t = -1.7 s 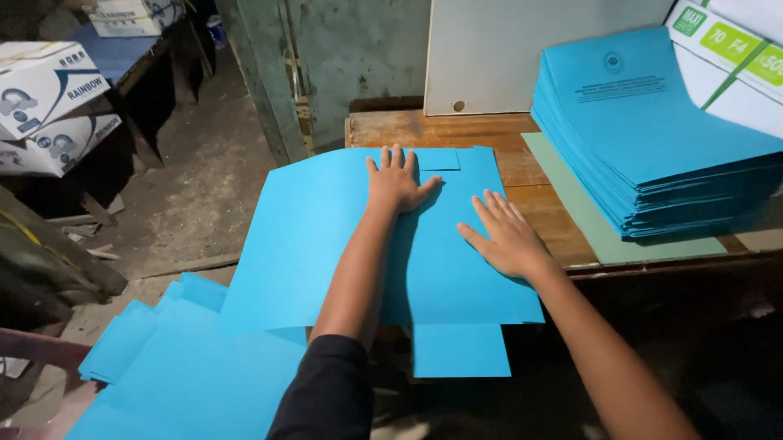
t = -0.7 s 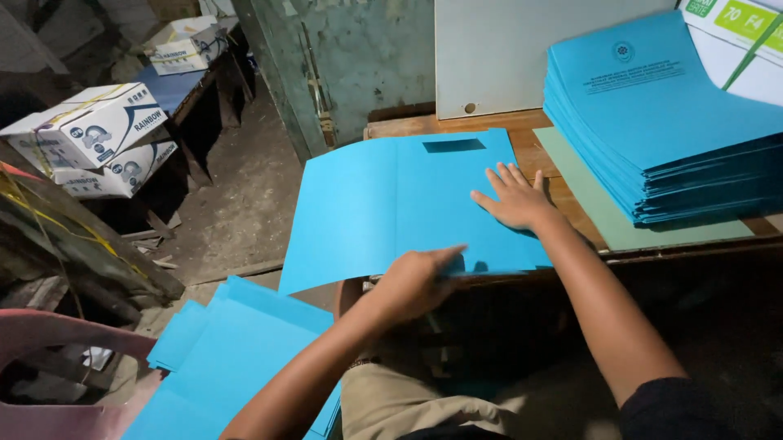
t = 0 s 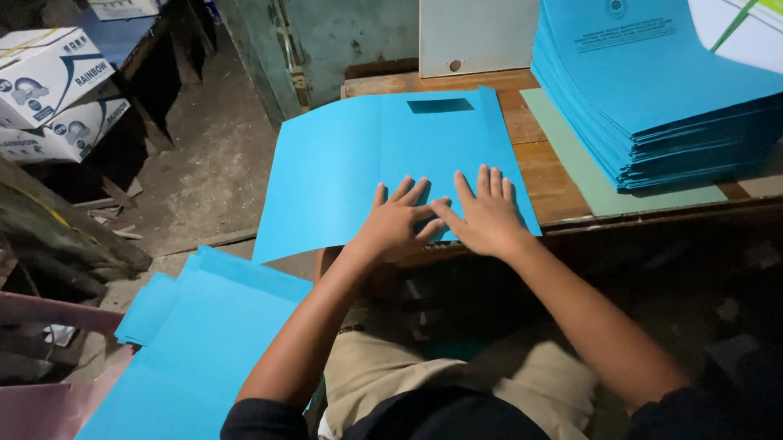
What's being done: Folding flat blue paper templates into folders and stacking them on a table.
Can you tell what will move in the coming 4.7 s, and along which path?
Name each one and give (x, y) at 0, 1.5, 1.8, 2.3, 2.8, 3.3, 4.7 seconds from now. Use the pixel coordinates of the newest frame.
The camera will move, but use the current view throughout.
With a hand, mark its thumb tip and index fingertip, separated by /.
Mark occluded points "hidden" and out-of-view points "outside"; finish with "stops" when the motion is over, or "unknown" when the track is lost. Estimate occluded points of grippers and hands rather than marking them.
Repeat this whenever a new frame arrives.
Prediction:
blue paper folder: (394, 171) (393, 175) (394, 165) (455, 164) (454, 173) (500, 192) (462, 165)
left hand: (444, 224)/(445, 209) (371, 261)/(351, 236) (397, 233)/(395, 218) (470, 266)/(460, 264) (466, 236)/(435, 195) (505, 278)/(466, 218) (508, 250)/(449, 189)
right hand: (436, 202)/(461, 174) (449, 224)/(465, 183) (449, 224)/(465, 182) (556, 151)/(540, 141) (486, 203)/(504, 175) (404, 164)/(413, 143) (508, 190)/(529, 163)

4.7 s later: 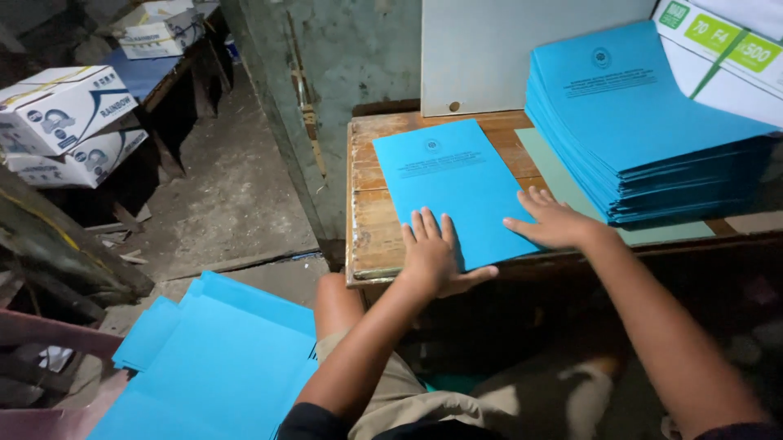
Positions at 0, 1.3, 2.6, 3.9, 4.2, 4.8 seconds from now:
blue paper folder: (455, 196) (451, 197) (632, 116) hidden hidden hidden
left hand: (498, 276)/(443, 218) (462, 286)/(451, 220) (658, 200)/(632, 128) (301, 266)/(292, 239) (266, 350)/(247, 338) (280, 374)/(255, 362)
right hand: (499, 220)/(519, 195) (502, 221)/(517, 198) (694, 165)/(684, 171) (297, 265)/(289, 239) (259, 353)/(258, 336) (284, 358)/(287, 336)

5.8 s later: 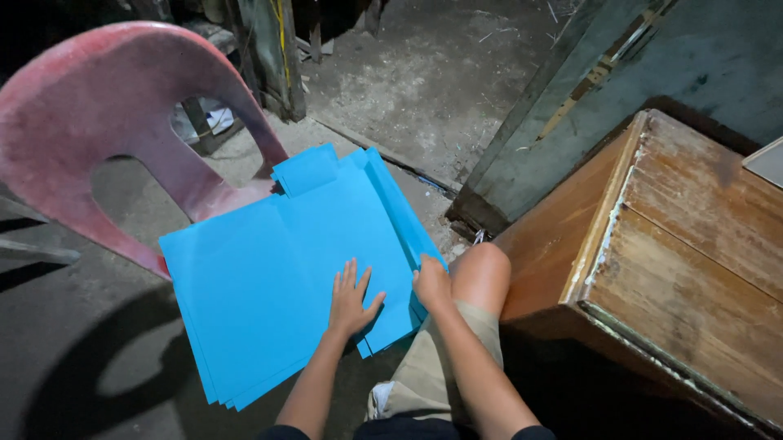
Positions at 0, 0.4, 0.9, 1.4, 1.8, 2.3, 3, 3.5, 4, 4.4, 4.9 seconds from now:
blue paper folder: (294, 275) (327, 268) (756, 267) (714, 279) (702, 280) (689, 276) (656, 274) (670, 264) (722, 280) (740, 271) (730, 269)
left hand: (383, 292)/(369, 267) (395, 270)/(378, 236) (742, 295)/outside (716, 328)/(736, 295) (742, 327)/(753, 292) (771, 387)/(755, 314) (726, 356)/(729, 294) (733, 320)/(729, 271) outside/(737, 361) (694, 343)/(747, 318) (696, 352)/(704, 332)
right hand: (416, 275)/(421, 260) (440, 257)/(435, 253) outside outside (760, 363)/(768, 343) (766, 270)/outside (745, 295)/(771, 289) (738, 342)/(759, 322) (759, 326)/(781, 309) (776, 328)/outside (719, 362)/outside

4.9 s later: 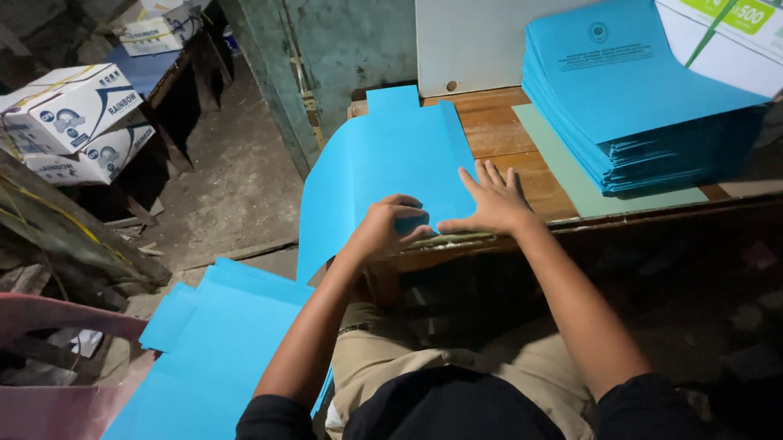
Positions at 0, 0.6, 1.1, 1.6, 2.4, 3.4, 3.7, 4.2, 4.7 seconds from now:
blue paper folder: (382, 177) (380, 180) (381, 178) (385, 182) (399, 193) (412, 200) (415, 197) (414, 192) (414, 188)
left hand: (426, 229)/(425, 214) (422, 235)/(425, 213) (425, 233)/(426, 215) (440, 236)/(436, 212) (442, 170)/(435, 157) (457, 141)/(433, 131) (481, 134)/(457, 119) (477, 139)/(488, 115) (447, 278)/(455, 204)
right hand: (434, 225)/(461, 171) (443, 227)/(458, 175) (444, 216)/(460, 176) (448, 215)/(463, 177) (471, 203)/(497, 178) (477, 175)/(498, 159) (470, 168)/(491, 141) (462, 165)/(492, 138) (461, 168)/(491, 141)

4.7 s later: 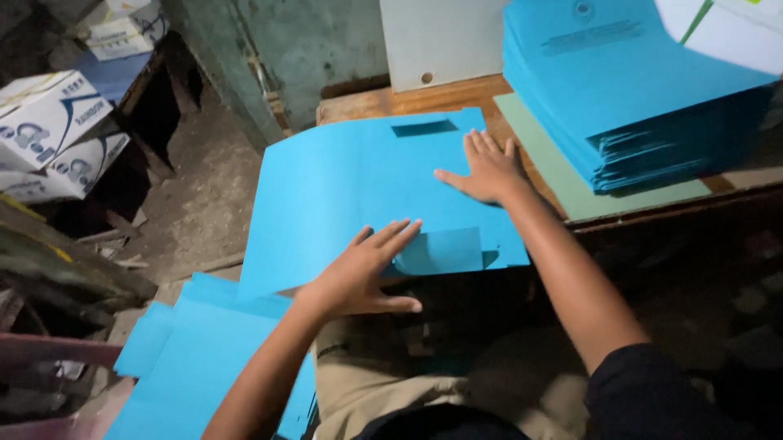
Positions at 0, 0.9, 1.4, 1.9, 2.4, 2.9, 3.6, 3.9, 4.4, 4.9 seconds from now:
blue paper folder: (379, 202) (366, 196) (379, 179) (430, 178) (422, 176) (393, 177) (429, 188) (435, 188) (436, 180) (449, 186)
left hand: (417, 308)/(423, 221) (361, 278)/(345, 254) (395, 259)/(363, 221) (435, 269)/(441, 238) (441, 239)/(429, 202) (431, 240)/(377, 200) (409, 273)/(388, 215) (420, 284)/(378, 210) (409, 266)/(405, 214) (408, 292)/(406, 219)
right hand: (434, 175)/(467, 142) (420, 200)/(449, 162) (428, 192)/(452, 162) (476, 173)/(487, 150) (433, 173)/(476, 152) (360, 144)/(379, 122) (371, 173)/(376, 150) (378, 192)/(378, 171) (441, 295)/(427, 284) (461, 254)/(464, 253)

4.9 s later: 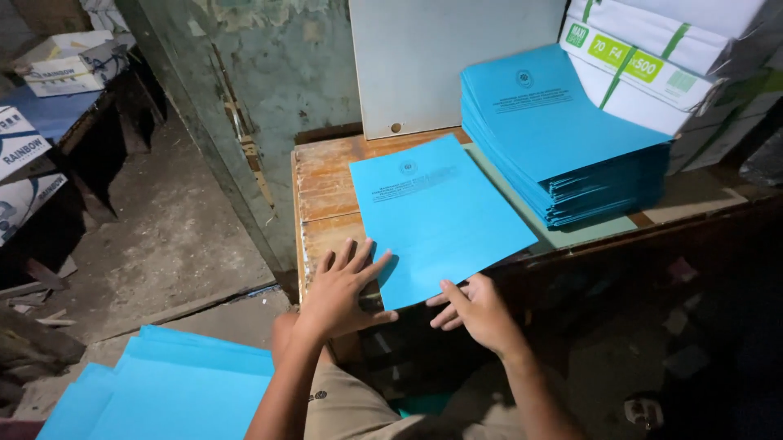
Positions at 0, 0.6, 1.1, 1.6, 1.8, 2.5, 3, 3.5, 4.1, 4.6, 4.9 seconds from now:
blue paper folder: (434, 218) (558, 128) (561, 113) (564, 115) (557, 116) stops
blue paper folder: (171, 409) (171, 409) (171, 409) (171, 409) (171, 409) (171, 409) (171, 409) outside (37, 330) (347, 228) (377, 224)
left hand: (396, 321)/(390, 250) (396, 315)/(375, 233) (398, 314)/(389, 249) (400, 309)/(386, 248) (397, 309)/(380, 245) (217, 426)/(184, 414) outside/(198, 436) (233, 439)/(201, 431) (226, 324)/(197, 281) (422, 266)/(410, 227) (422, 263)/(414, 229)
right hand: (443, 281)/(444, 281) (515, 201)/(552, 193) (535, 177)/(536, 173) (547, 178)/(544, 172) (479, 205)/(478, 195) (198, 411)/(190, 386) (240, 407)/(238, 372) (253, 369)/(247, 365) (298, 276)/(285, 266) (490, 216)/(463, 228) (431, 244)/(430, 224)

